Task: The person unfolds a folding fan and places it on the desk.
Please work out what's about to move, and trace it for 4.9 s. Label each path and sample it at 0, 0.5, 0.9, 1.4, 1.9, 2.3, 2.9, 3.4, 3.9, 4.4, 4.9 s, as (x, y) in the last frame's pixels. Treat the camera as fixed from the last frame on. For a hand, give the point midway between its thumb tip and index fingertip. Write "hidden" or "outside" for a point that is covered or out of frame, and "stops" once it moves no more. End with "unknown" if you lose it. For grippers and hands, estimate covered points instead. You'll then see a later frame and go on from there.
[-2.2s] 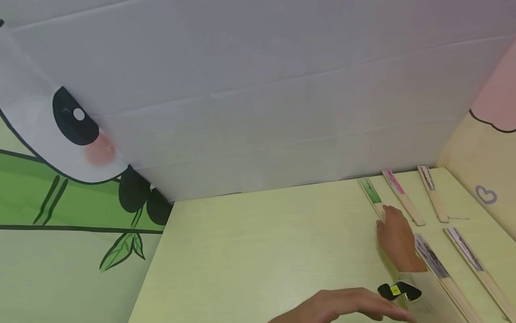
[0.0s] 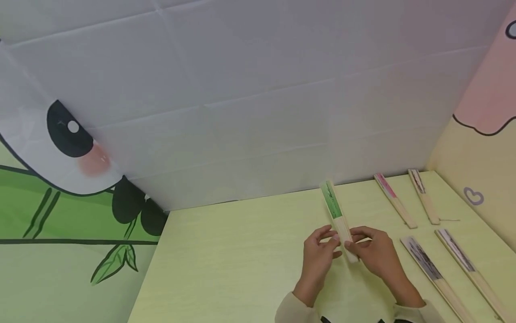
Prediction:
green folding fan: (339, 221) (333, 225) (336, 229) (334, 229) (332, 226) (331, 225) (323, 219) (314, 218) (301, 215) (283, 213) (265, 216)
left hand: (327, 230) (327, 231) (330, 235) (327, 237) (322, 236) (313, 234) (298, 235) (287, 235) (272, 236) (253, 238) (237, 239)
right hand: (338, 237) (332, 242) (334, 230) (334, 232) (336, 229) (340, 227) (341, 226) (335, 228) (320, 228) (302, 227) (282, 226)

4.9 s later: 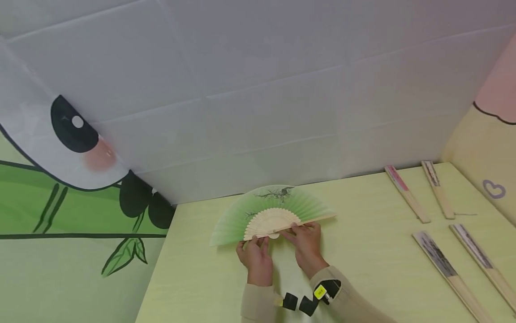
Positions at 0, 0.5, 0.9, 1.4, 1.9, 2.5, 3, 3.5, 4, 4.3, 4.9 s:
green folding fan: (272, 211) (256, 214) stops
left hand: (244, 234) (228, 235) (229, 231) (229, 230) (235, 234) (260, 229) (276, 229) (291, 229) (310, 233) (318, 236) (336, 241)
right hand: (289, 221) (271, 222) (270, 222) (270, 225) (290, 220) (324, 211) (348, 215) (373, 223) (399, 234) (420, 243) (450, 264)

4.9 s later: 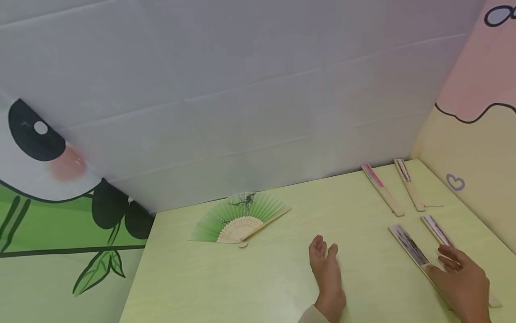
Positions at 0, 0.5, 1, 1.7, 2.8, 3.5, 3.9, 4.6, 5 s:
white floral folding fan: (425, 267) (428, 270) (413, 269) (373, 259) (354, 246) (346, 238) (345, 233) (338, 226) (333, 221)
left hand: (321, 239) (337, 243) (353, 252) (361, 257) (339, 248) (326, 243) (315, 240) (306, 238) (300, 236)
right hand: (423, 253) (421, 266) (400, 260) (364, 254) (354, 246) (357, 240) (360, 235) (354, 229) (352, 226)

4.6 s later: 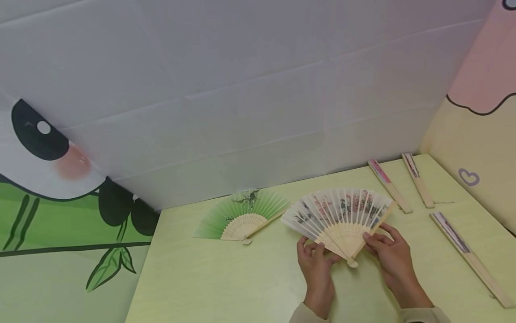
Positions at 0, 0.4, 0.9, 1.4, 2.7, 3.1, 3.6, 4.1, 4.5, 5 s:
white floral folding fan: (343, 225) (338, 220) (333, 214) (327, 207) (324, 202) stops
left hand: (310, 236) (304, 235) (298, 231) (292, 226) (294, 218) (297, 218) (296, 222) (295, 224) (298, 219) (318, 214)
right hand: (360, 227) (358, 224) (356, 221) (350, 214) (344, 207) (345, 207) (346, 208) (352, 206) (369, 200) (381, 192)

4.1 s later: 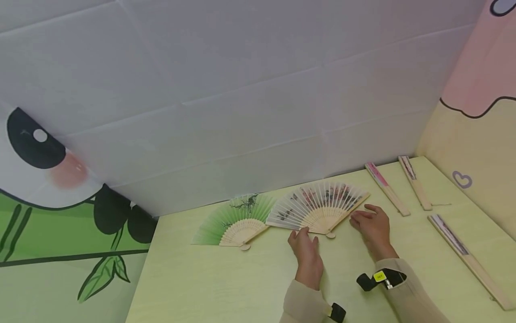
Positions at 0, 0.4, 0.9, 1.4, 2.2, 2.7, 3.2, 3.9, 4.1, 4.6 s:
pink folding fan: (387, 188) (387, 188) (387, 188) (387, 188) (388, 189) (392, 194) (387, 200) (365, 210) (362, 218) (353, 225)
left hand: (294, 228) (297, 222) (318, 217) (331, 215) (340, 212) (342, 215) (348, 217) (357, 215) (356, 219) (346, 225)
right hand: (351, 209) (367, 203) (379, 195) (386, 187) (386, 190) (390, 196) (383, 203) (364, 216) (359, 222) (348, 223)

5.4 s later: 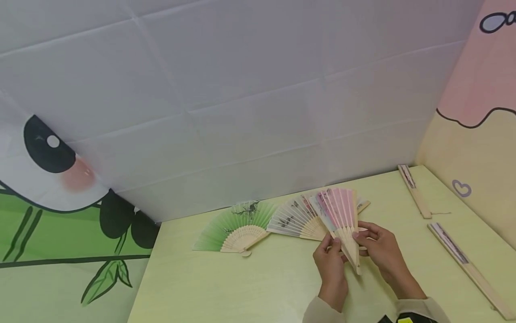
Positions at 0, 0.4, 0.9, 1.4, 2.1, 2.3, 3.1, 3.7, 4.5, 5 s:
pink folding fan: (343, 228) (339, 226) (337, 225) (332, 224) (322, 225) (319, 225) (299, 229) (277, 249) (269, 266) (268, 267)
left hand: (329, 231) (318, 234) (308, 234) (299, 237) (280, 244) (275, 247) (253, 260) (234, 285) (232, 301) unknown
right hand: (346, 228) (348, 227) (350, 228) (350, 231) (343, 237) (341, 238) (319, 245) (299, 260) (291, 272) (292, 275)

